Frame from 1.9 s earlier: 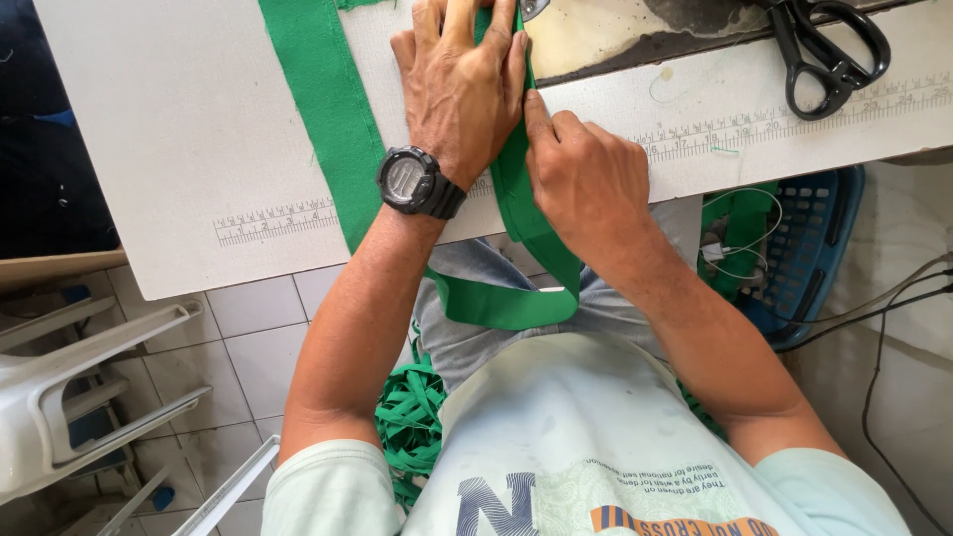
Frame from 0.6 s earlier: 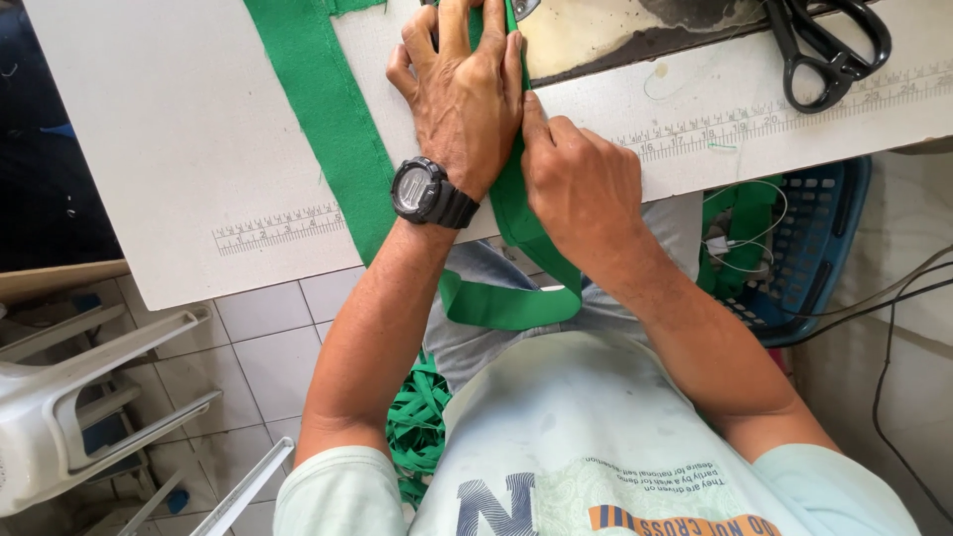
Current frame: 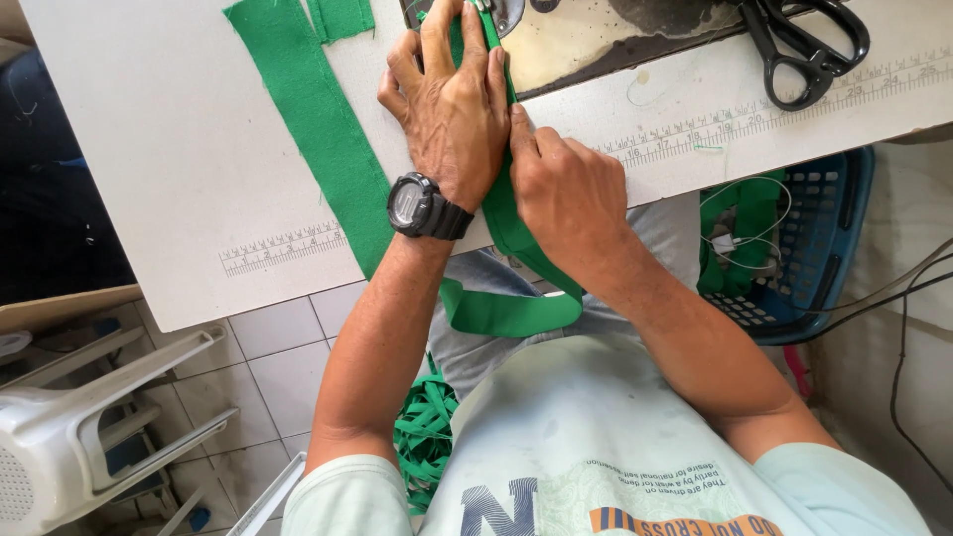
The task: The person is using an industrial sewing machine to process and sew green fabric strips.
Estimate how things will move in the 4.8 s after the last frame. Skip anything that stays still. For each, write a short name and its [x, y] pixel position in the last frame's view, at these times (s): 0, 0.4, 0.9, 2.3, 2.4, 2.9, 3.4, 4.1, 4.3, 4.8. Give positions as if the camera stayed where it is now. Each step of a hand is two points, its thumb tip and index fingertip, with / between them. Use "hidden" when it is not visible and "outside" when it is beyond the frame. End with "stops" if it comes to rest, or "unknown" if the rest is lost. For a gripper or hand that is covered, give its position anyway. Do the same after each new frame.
long green fabric strip: [505, 220] [502, 221] [506, 218] [523, 237] [523, 240] [516, 244] [513, 241] [511, 232] stops
left hand: [496, 54]/[471, 9] [496, 52]/[473, 9] [487, 51]/[483, 28] [510, 165]/[527, 125] [514, 171]/[525, 130] [510, 169]/[514, 131] [510, 170]/[509, 132] [505, 178]/[515, 138] [505, 178]/[516, 138] [515, 178]/[515, 140]
right hand: [531, 148]/[518, 104] [530, 148]/[515, 106] [526, 150]/[513, 103] [543, 246]/[545, 190] [544, 246]/[543, 187] [541, 245]/[528, 197] [543, 247]/[527, 195] stops

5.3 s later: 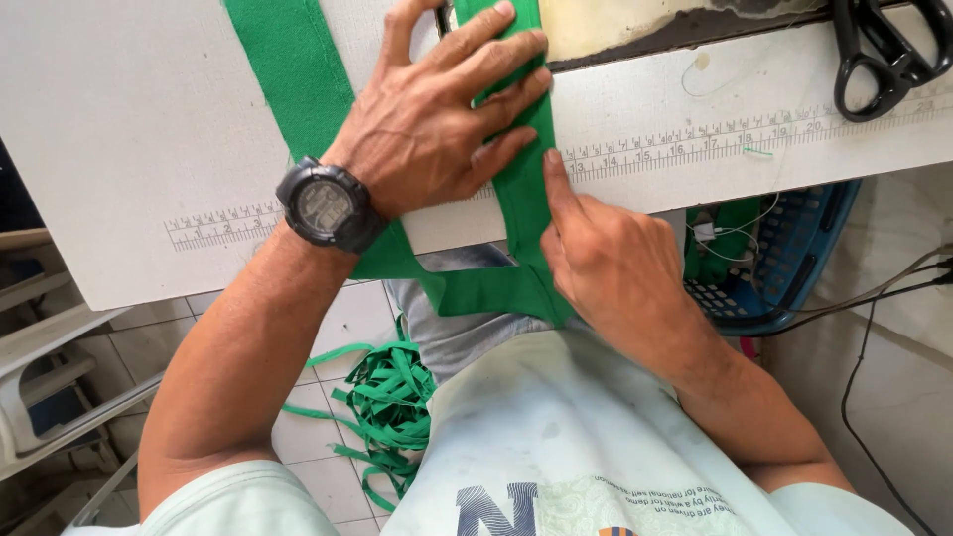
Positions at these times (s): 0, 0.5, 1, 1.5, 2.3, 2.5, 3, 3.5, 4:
long green fabric strip: [526, 191] [531, 224] [536, 236] [537, 227] [526, 161] [521, 150] [530, 246] [529, 239] [532, 222]
left hand: [535, 126]/[546, 75] [533, 132]/[552, 82] [538, 169]/[556, 123] [541, 169]/[552, 124] [528, 73]/[542, 17] [517, 56]/[532, 1] [531, 175]/[556, 129] stops
right hand: [560, 226]/[550, 153] [544, 259]/[565, 172] [564, 269]/[565, 218] [568, 270]/[562, 218] [557, 204]/[547, 135] [546, 190]/[547, 114] [554, 298]/[562, 235] [558, 293]/[556, 234] [561, 293]/[557, 239]

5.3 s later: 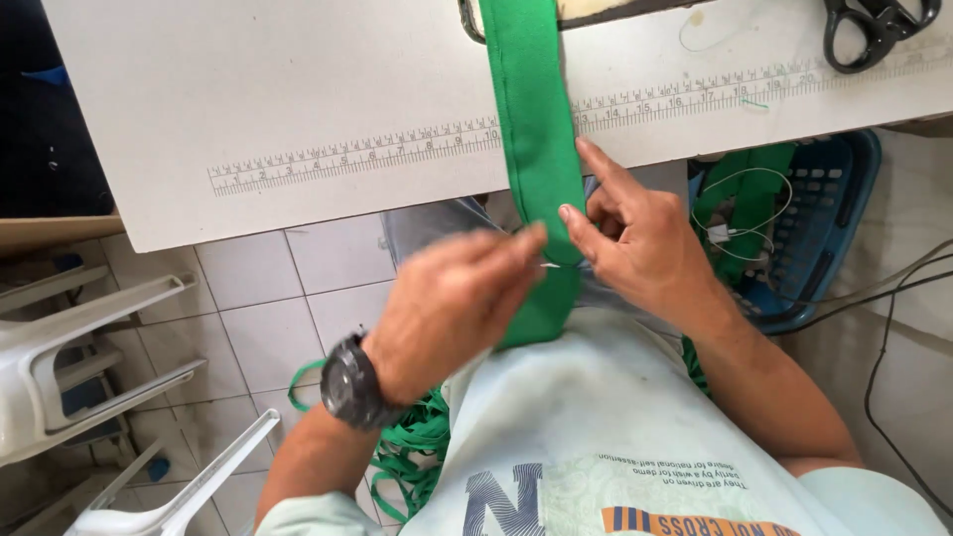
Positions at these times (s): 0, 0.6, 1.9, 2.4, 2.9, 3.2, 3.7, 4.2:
long green fabric strip: [542, 156] [542, 156] [542, 131] [538, 142] [540, 173] [541, 168] [539, 143] [531, 136]
left hand: [533, 271]/[536, 236] [536, 76]/[555, 42] [544, 67]/[555, 7] [531, 47]/[555, 4] [539, 101]/[556, 69] [541, 105]/[559, 69] [538, 72]/[558, 40] [519, 31]/[540, 5]
right hand: [566, 218]/[576, 139] [575, 216]/[568, 161] [575, 194]/[566, 137] [554, 190]/[562, 110] [566, 231]/[568, 174] [567, 231]/[566, 177] [571, 211]/[563, 153] [550, 176]/[552, 98]

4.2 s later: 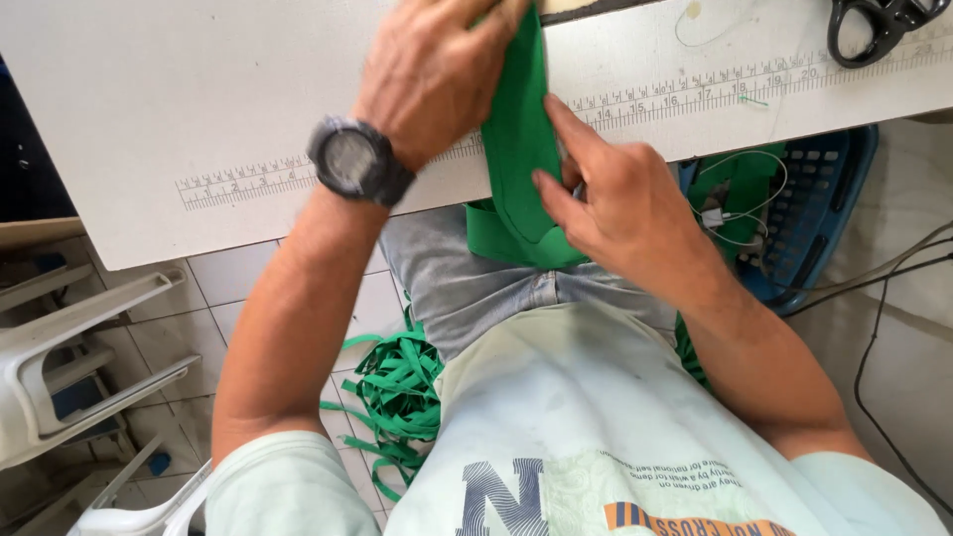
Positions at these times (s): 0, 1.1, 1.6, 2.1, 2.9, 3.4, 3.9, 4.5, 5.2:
long green fabric strip: [520, 141] [531, 174] [520, 131] [528, 168] [538, 194] [530, 159] [525, 114] [540, 183] [544, 187]
left hand: [504, 29]/outside [530, 109]/[552, 72] [516, 42]/[540, 2] [518, 77]/[554, 37] [535, 127]/[555, 90] [533, 87]/[548, 42] [522, 7]/outside [542, 116]/[557, 72] [538, 121]/[556, 89]
right hand: [541, 183]/[541, 100] [564, 241]/[556, 176] [554, 189]/[543, 119] [541, 218]/[555, 124] [567, 244]/[561, 185] [561, 213]/[549, 146] [555, 134]/[544, 61] [567, 240]/[565, 172] [574, 236]/[567, 177]

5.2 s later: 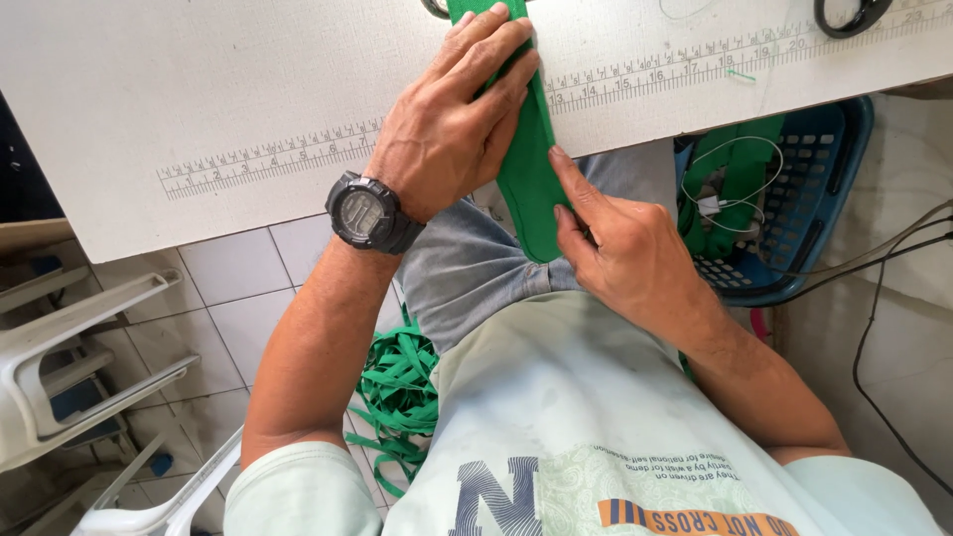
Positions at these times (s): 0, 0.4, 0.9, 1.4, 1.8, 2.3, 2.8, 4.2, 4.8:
long green fabric strip: [530, 161] [532, 169] [522, 158] [502, 90] [509, 106] [532, 147] [524, 167] [530, 168] [522, 153]
left hand: [522, 90]/[539, 57] [553, 102]/[537, 56] [545, 98]/[532, 42] outside outside [536, 70]/[558, 17] [527, 78]/[534, 42] [544, 95]/[530, 43] [539, 89]/[529, 38]
right hand: [563, 213]/[554, 151] [559, 213]/[552, 153] [553, 213]/[544, 149] [530, 129]/[522, 58] [531, 124]/[525, 40] [545, 223]/[566, 130] [550, 222]/[544, 143] [562, 214]/[553, 146] [559, 217]/[547, 148]

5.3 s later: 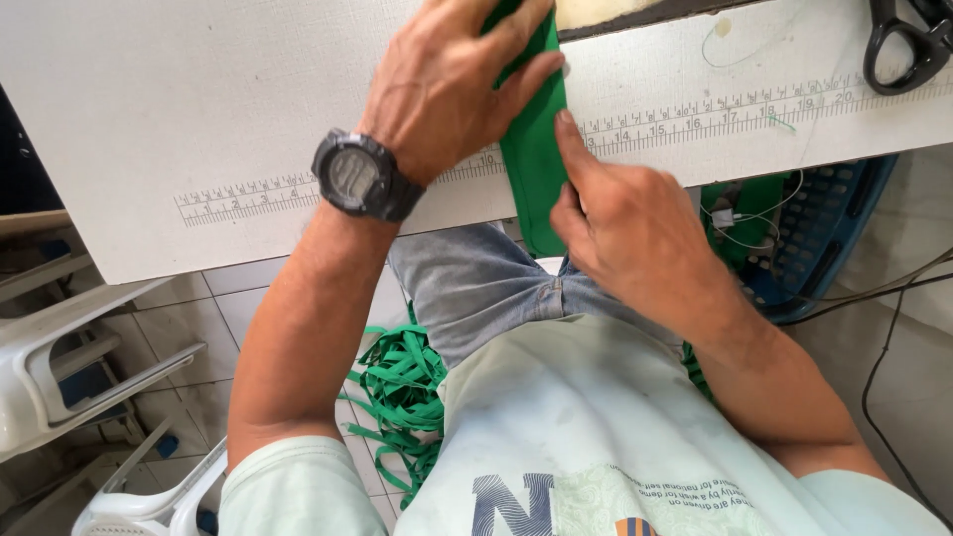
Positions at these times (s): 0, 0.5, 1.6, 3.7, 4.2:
long green fabric strip: [535, 146] [525, 121] [548, 205] [533, 126] [558, 199]
right hand: [565, 194]/[559, 112] [564, 126]/[556, 47] [577, 259]/[572, 201] [551, 133]/[554, 46] [575, 248]/[593, 182]

